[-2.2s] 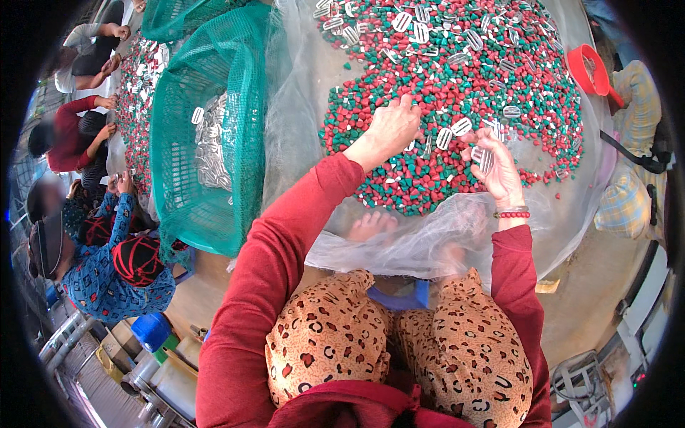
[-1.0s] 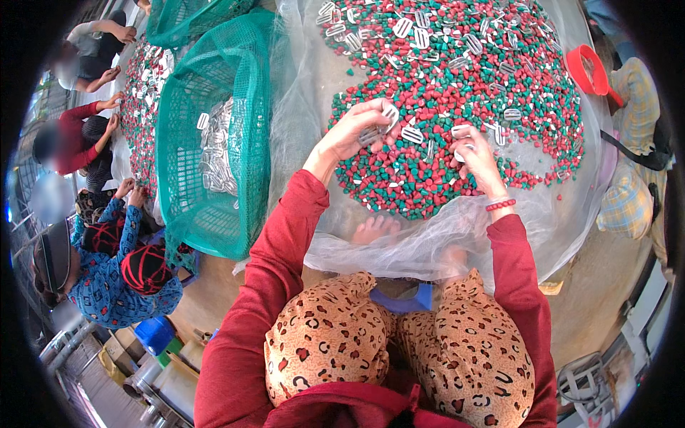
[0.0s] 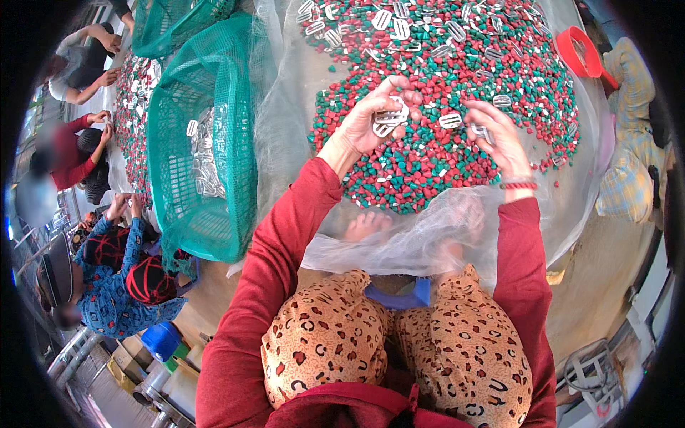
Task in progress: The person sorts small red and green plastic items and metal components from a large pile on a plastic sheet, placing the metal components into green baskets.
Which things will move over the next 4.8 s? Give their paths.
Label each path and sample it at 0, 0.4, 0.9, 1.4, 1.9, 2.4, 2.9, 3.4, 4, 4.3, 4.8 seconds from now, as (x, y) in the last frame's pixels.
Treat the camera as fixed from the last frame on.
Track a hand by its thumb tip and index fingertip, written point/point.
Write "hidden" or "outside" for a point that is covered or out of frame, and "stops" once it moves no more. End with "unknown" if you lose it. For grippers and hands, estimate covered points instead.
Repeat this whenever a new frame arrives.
bunch of silver metal buckles: (390, 118) (411, 142) (276, 141) hidden hidden hidden hidden hidden hidden hidden hidden
silver metal buckle: (451, 121) (477, 120) hidden hidden hidden hidden hidden hidden hidden hidden hidden
silver metal buckle: hidden hidden hidden (429, 129) (429, 129) (447, 122) (469, 115) (503, 133) hidden hidden hidden
bunch of silver metal buckles: hidden hidden hidden hidden hidden hidden (390, 117) (399, 115) (414, 111) (394, 118) (382, 145)
left hand: (398, 103)/(404, 94) (414, 112)/(439, 129) (258, 104)/(278, 103) (194, 133)/(173, 128) (393, 158)/(399, 141) (407, 172)/(414, 173) (393, 114)/(404, 110) (446, 136)/(435, 128) (418, 110)/(419, 112) (400, 103)/(401, 116) (374, 107)/(396, 120)
right hand: (475, 112)/(466, 107) (465, 121)/(468, 117) (464, 113)/(466, 101) (393, 161)/(380, 139) (440, 137)/(436, 120) (430, 138)/(425, 129) (453, 120)/(455, 117) (515, 119)/(496, 124) (467, 124)/(471, 113) (464, 121)/(459, 110) (425, 121)/(429, 96)

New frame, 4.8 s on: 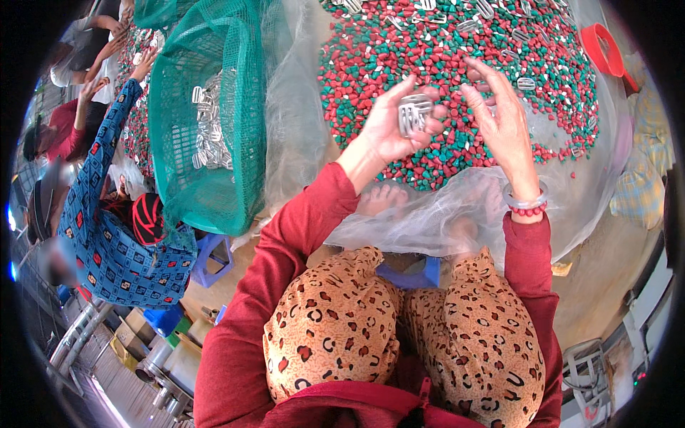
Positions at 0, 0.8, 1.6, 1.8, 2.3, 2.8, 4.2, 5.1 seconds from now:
bunch of silver metal buckles: (414, 114) (189, 134) hidden hidden hidden hidden hidden hidden
silver metal buckle: (526, 83) (526, 83) (526, 83) (526, 83) (527, 85) (488, 118) hidden hidden
bunch of silver metal buckles: hidden hidden hidden hidden hidden (440, 111) (427, 129) (230, 73)
left hand: (408, 73)/(432, 89) (173, 119)/(175, 115) (458, 139)/(467, 129) (463, 147)/(469, 136) (461, 134)/(463, 123) (447, 92)/(457, 97) (423, 86)/(457, 102) (193, 81)/(201, 47)
right hand: (464, 93)/(468, 68) (476, 146)/(486, 122) (505, 123)/(496, 113) (521, 121)/(511, 106) (526, 90)/(534, 78) (483, 120)/(486, 118) (492, 112)/(506, 99) (531, 101)/(521, 87)

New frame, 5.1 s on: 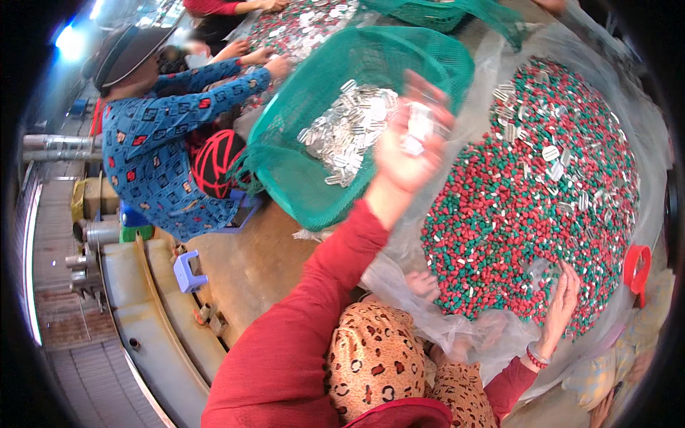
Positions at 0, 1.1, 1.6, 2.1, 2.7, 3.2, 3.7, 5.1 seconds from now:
bunch of silver metal buckles: hidden hidden hidden hidden (508, 233) (507, 221) (502, 219) (514, 214)
small stack of silver metal buckles: hidden hidden hidden hidden hidden (515, 237) (526, 275) (560, 314)
left hand: (386, 103)/(416, 89) (524, 179)/(529, 151) (515, 193)/(535, 173) (503, 241)/(516, 234) (499, 225)/(494, 216) (497, 221)/(501, 213) (497, 233)/(499, 218) (516, 220)/(511, 219)
right hand: (563, 275)/(562, 262) (562, 254)/(584, 243) (536, 255)/(558, 230) (510, 268)/(518, 256) (506, 255)/(520, 240) (512, 244)/(520, 231) (525, 273)/(532, 266) (566, 306)/(567, 294)

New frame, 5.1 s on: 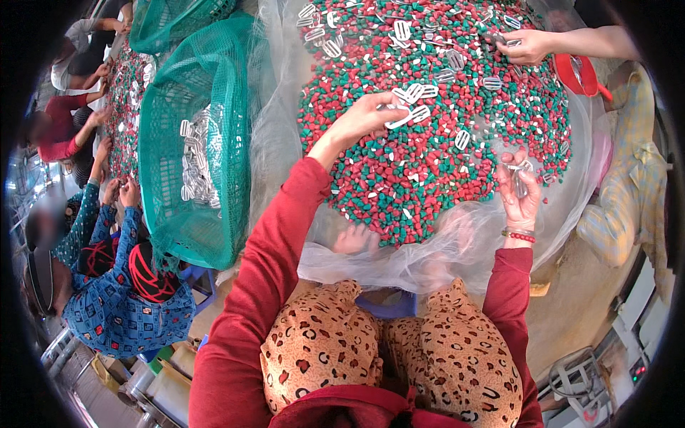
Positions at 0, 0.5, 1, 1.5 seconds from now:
bunch of silver metal buckles: (394, 111) (415, 92) (381, 98) (372, 106)
small stack of silver metal buckles: (520, 178) (460, 136) (473, 109) (444, 123)
left hand: (400, 116)/(396, 118) (419, 104)/(408, 102) (396, 103)/(394, 96) (388, 72)/(411, 82)
right hand: (522, 166)/(515, 151) (453, 137)/(463, 139) (458, 102)/(451, 91) (442, 123)/(445, 117)

